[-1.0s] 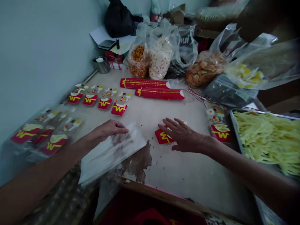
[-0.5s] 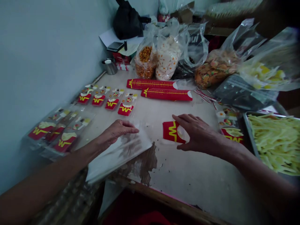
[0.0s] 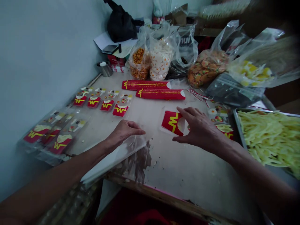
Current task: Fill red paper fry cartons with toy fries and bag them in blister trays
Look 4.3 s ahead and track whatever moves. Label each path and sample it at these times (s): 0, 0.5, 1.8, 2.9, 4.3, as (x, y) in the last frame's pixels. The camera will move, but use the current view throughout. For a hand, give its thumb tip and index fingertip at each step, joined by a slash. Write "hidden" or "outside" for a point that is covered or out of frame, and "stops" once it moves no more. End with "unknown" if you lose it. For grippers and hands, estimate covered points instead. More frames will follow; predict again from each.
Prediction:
clear blister tray with red fry carton: (180, 124) (178, 126) (157, 147) (140, 154) (123, 150)
clear plastic bag: (126, 153) (138, 159) (126, 155) (140, 158) (127, 154)
left hand: (146, 133)/(141, 132) (154, 136)/(147, 133) (143, 136)/(143, 134) (127, 148)/(132, 135) (145, 163)/(148, 166)
right hand: (174, 136)/(176, 108) (173, 133)/(173, 108) (154, 157)/(148, 134) (142, 166)/(152, 146) (144, 161)/(149, 162)

